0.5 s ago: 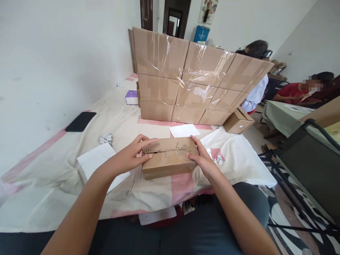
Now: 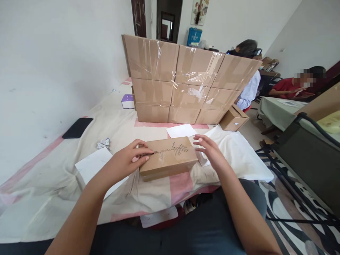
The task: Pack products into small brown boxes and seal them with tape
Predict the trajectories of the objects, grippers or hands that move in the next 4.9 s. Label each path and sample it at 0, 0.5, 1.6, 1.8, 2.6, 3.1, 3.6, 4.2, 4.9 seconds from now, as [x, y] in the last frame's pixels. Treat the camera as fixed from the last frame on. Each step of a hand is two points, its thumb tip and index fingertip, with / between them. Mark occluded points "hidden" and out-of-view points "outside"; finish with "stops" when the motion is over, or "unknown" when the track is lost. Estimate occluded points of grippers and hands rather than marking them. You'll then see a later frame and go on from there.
left hand: [149, 156]/[153, 155] [148, 157]/[150, 153] [148, 157]/[150, 154] [149, 156]/[150, 154] [148, 156]/[150, 154] [148, 155]/[151, 154] [170, 172]/[176, 170] [213, 166]/[206, 147] [211, 164]/[204, 146]
right hand: [198, 141]/[196, 136] [206, 141]/[206, 145] [202, 146]/[206, 150] [202, 146]/[207, 153] [203, 146]/[207, 151] [205, 145]/[208, 150] [208, 147]/[210, 152] [209, 144]/[212, 149] [216, 162]/[220, 167]

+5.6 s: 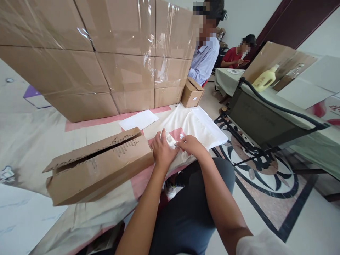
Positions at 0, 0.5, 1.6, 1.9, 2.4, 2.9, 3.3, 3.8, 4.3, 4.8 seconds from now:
strip of clear tape: hidden hidden hidden hidden hidden hidden [176, 142] [169, 154] [101, 192] [57, 196]
left hand: [177, 145]/[164, 130] [178, 145]/[164, 130] [177, 146]/[165, 130] [177, 146]/[167, 131] [177, 147]/[166, 131] [177, 146]/[166, 131] [175, 146]/[165, 130] [171, 175]/[168, 159] [94, 197]/[96, 200] [50, 201]/[50, 208]
right hand: [178, 145]/[182, 150] [177, 145]/[182, 150] [178, 147]/[181, 150] [178, 147]/[181, 150] [174, 146]/[176, 147] [174, 147]/[175, 147] [174, 142]/[178, 147] [168, 150]/[170, 156] [108, 195]/[109, 200] [61, 194]/[58, 162]

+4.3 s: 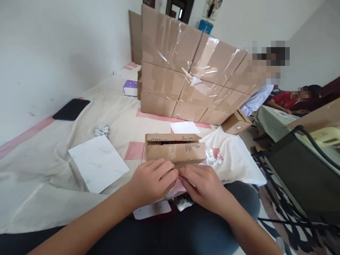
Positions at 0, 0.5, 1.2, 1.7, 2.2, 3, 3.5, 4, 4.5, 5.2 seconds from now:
long brown cardboard box: [175, 150] [175, 150] [175, 150] [171, 152] [177, 151] [179, 147] [179, 146] [179, 145] [177, 146] [165, 145]
strip of clear tape: [178, 172] [161, 161] [155, 159] [168, 153] [170, 151] [174, 158] [173, 157] [174, 159] [175, 158] [143, 140]
left hand: [174, 173]/[175, 176] [155, 162]/[158, 166] [145, 153]/[145, 159] [154, 154]/[152, 130] [159, 174]/[163, 150] [170, 171]/[166, 159] [170, 169]/[168, 155] [171, 168]/[170, 155] [168, 167]/[174, 157] [137, 144]/[143, 146]
right hand: [183, 177]/[180, 181] [162, 161]/[165, 140] [161, 163]/[162, 161] [176, 151]/[176, 158] [174, 148]/[179, 159] [176, 153]/[179, 165] [178, 155]/[181, 166] [179, 157]/[187, 167] [181, 156]/[191, 151] [228, 146]/[222, 145]

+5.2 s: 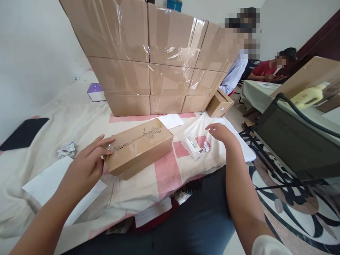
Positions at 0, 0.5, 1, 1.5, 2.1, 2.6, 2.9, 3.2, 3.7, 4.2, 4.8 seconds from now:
crumpled white sticker sheet: [207, 147] [206, 145] [208, 134] [202, 130] [208, 131] [203, 126] [218, 131] [219, 132] [225, 130] [189, 160] [147, 183]
left hand: [101, 156]/[109, 157] [103, 159]/[110, 155] [103, 157]/[110, 154] [101, 165]/[104, 162] [211, 135]/[208, 127] [206, 126]/[203, 122] [216, 133]/[211, 132] [214, 131]/[212, 134] [219, 128]/[215, 128] [178, 160]/[183, 159] [148, 189]/[146, 183]
right hand: [211, 131]/[206, 131] [209, 147]/[206, 146] [209, 136]/[205, 134] [204, 132]/[203, 133] [209, 132]/[206, 127] [222, 129]/[220, 126] [230, 123]/[227, 128] [236, 120]/[227, 131] [228, 128]/[220, 132] [188, 160]/[186, 167] [148, 187]/[152, 188]

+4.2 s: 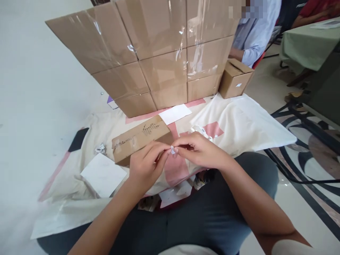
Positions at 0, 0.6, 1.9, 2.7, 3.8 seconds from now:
crumpled white sticker sheet: [173, 150] [144, 172] [145, 169] [146, 171] [207, 121]
left hand: [166, 151]/[170, 150] [147, 177]/[143, 172] [146, 175]/[143, 173] [144, 172]/[145, 177] [142, 171]/[143, 174]
right hand: [175, 150]/[174, 157] [144, 175]/[147, 176] [148, 171]/[151, 174] [150, 172]/[152, 176] [210, 120]/[210, 119]

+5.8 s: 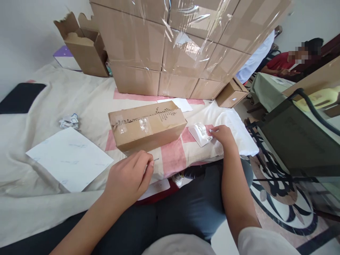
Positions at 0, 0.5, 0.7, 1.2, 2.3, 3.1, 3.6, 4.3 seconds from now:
long brown cardboard box: [147, 127] [147, 127] [147, 127] [145, 130] [145, 138] stops
small white sticker: [156, 159] [162, 160] [164, 160] [187, 135] [173, 148] [173, 147] hidden hidden
left hand: [149, 162]/[149, 166] [156, 162]/[155, 166] [158, 162]/[159, 163] [119, 133]/[123, 131] [110, 130]/[119, 132] [109, 130]/[118, 133] stops
right hand: [213, 133]/[211, 133] [188, 140]/[186, 141] [168, 159]/[167, 161] [189, 137]/[189, 140] [172, 152]/[174, 154] [170, 150]/[181, 147] [169, 147]/[173, 137] [167, 160]/[167, 138]

